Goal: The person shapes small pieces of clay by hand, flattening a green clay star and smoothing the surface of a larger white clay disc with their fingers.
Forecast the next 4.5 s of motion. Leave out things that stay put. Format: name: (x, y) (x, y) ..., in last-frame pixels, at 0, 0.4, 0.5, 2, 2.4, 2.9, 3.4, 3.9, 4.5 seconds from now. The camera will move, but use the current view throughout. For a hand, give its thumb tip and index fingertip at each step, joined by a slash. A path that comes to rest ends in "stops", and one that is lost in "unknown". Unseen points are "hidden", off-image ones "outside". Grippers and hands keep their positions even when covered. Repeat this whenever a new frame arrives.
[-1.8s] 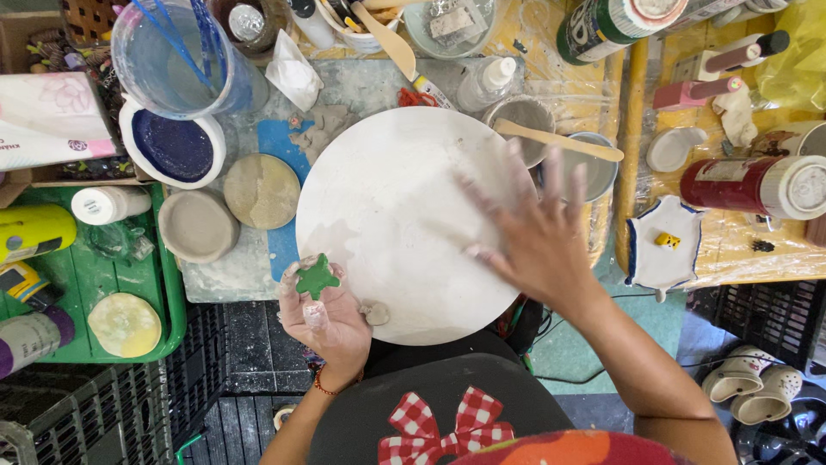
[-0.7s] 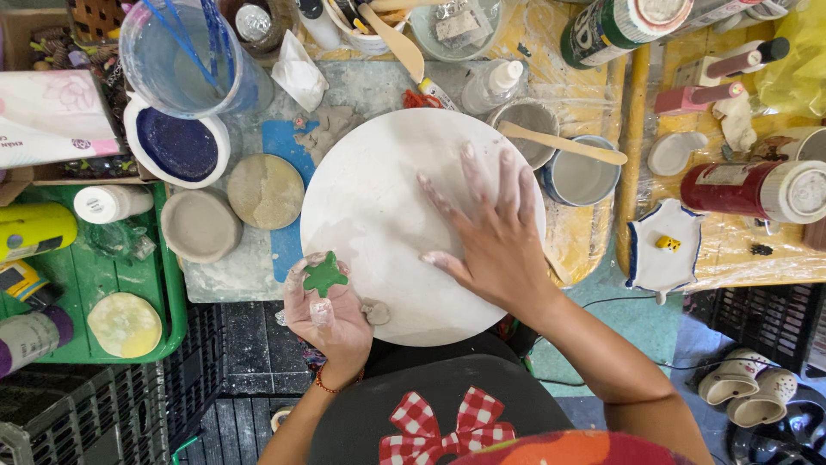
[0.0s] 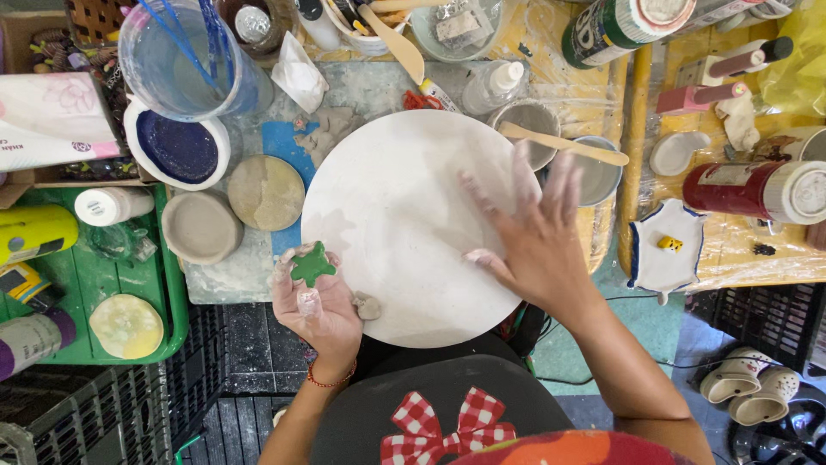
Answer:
green clay star: (311, 265) (312, 265) (311, 267) (320, 278) (288, 260) (323, 259) (329, 260) stops
left hand: (310, 295)/(291, 256) (308, 293)/(292, 255) (309, 292)/(293, 256) (311, 306)/(302, 264) (289, 284)/(271, 246) (321, 284)/(302, 245) (327, 284)/(307, 245) stops
right hand: (463, 247)/(470, 173) (490, 233)/(508, 149) (465, 256)/(465, 179) (496, 330)/(476, 287) (494, 261)/(492, 219) (456, 270)/(463, 203) (441, 294)/(423, 256) (445, 287)/(427, 255) (401, 292)/(374, 255)

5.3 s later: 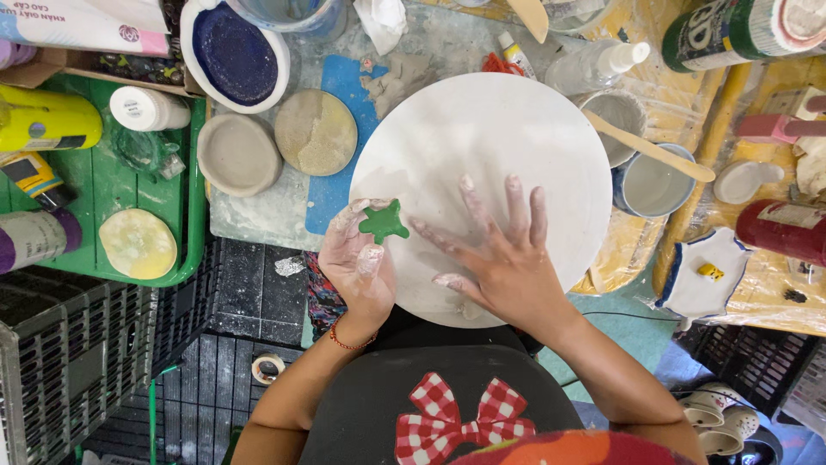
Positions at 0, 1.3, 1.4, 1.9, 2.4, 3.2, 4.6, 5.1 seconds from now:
green clay star: (383, 222) (373, 221) (373, 221) (373, 222) (374, 227) (473, 271) (496, 282) (476, 237)
flat wooden stick: (649, 147) (649, 147) (646, 149) (665, 154) stops
left hand: (377, 249)/(362, 202) (365, 252)/(352, 202) (365, 251)/(352, 203) (364, 248)/(355, 203) (367, 255)/(358, 207) (467, 297)/(467, 246) (477, 301)/(486, 253) (457, 264)/(456, 209)
right hand: (435, 279)/(420, 231) (537, 227)/(552, 167) (580, 196)/(608, 136) (710, 236)/(674, 227) (588, 277)/(636, 251) (491, 298)/(510, 240) (493, 306)/(517, 260) (485, 265)/(496, 218)

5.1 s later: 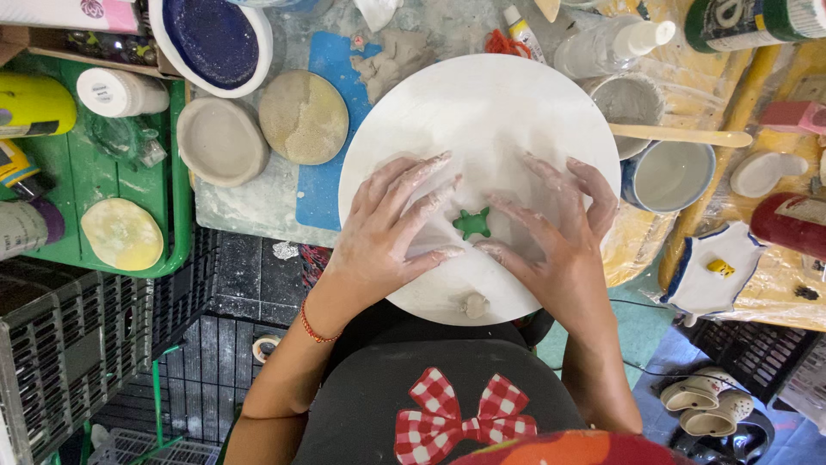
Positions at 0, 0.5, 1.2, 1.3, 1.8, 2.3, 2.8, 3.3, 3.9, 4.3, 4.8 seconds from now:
left hand: (452, 252)/(451, 194) (424, 218)/(418, 203) (432, 207)/(447, 183) (448, 214)/(462, 190) (551, 183)/(532, 169) (639, 122)/(650, 112) (619, 116)/(639, 102) (616, 117)/(656, 89) (618, 119)/(647, 103) (616, 122)/(647, 95) (607, 120)/(630, 108)
right hand: (482, 253)/(494, 204) (516, 221)/(528, 220) (538, 226)/(523, 214) (540, 226)/(524, 212) (608, 225)/(590, 219) (602, 223)/(586, 220) (605, 224)/(586, 220) (603, 222)/(588, 220) (605, 222)/(590, 219) (607, 222)/(590, 220) (616, 218)/(593, 218)

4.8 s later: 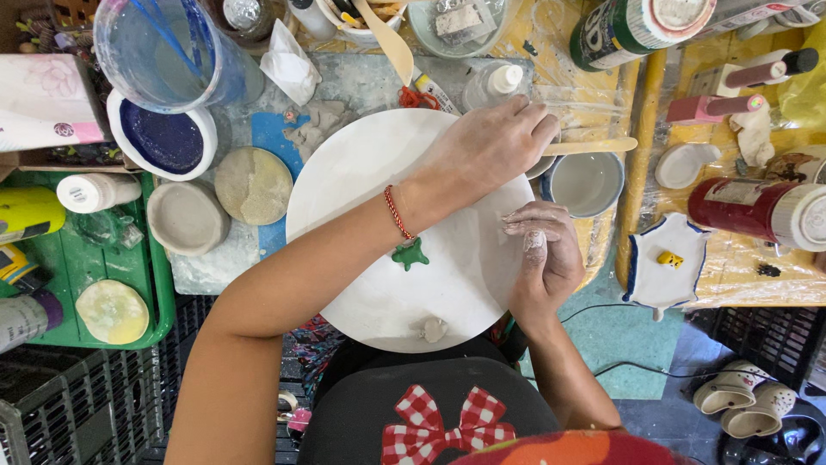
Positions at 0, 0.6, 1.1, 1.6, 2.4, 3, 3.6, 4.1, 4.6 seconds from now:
left hand: (519, 143)/(534, 129) (536, 148)/(550, 124) (555, 170)/(546, 134) (530, 150)/(559, 116) (536, 149)/(565, 124) (522, 149)/(540, 132) (521, 148)/(538, 132) (521, 153)/(533, 139) (540, 157)/(555, 142)

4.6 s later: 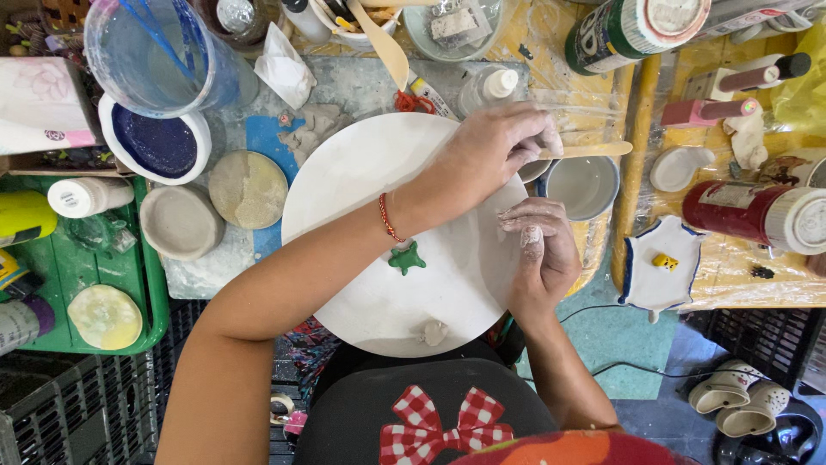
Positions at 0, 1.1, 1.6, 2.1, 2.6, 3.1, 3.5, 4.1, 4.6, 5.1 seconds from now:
left hand: (536, 157)/(550, 143) (535, 158)/(559, 143) (544, 164)/(533, 151) (551, 164)/(548, 153) (554, 161)/(550, 146) (552, 168)/(546, 157) (546, 162)/(546, 145) (548, 172)/(544, 153) (546, 177)/(548, 158) (544, 159)/(554, 135)

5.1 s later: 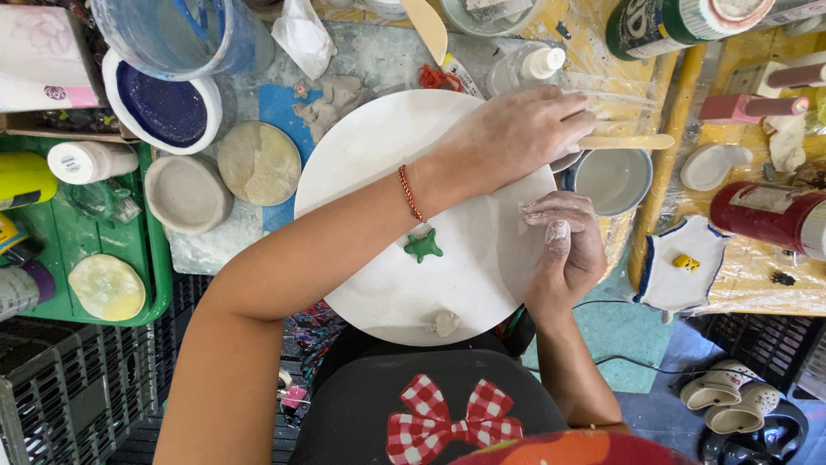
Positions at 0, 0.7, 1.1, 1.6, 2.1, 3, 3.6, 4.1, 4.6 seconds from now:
left hand: (571, 148)/(584, 123) (556, 134)/(565, 124) (564, 149)/(577, 128) (576, 154)/(580, 133) (589, 151)/(587, 126) (584, 153)/(594, 127) (585, 155)/(597, 122) (576, 148)/(597, 122) (574, 150)/(598, 118)
right hand: (555, 220)/(535, 220) (555, 220)/(535, 219) (555, 221)/(536, 219) (555, 222)/(536, 221) (555, 222)/(536, 221) (547, 218)/(552, 213) (551, 222)/(555, 217) (568, 237)/(558, 229) (612, 259)/(607, 246)

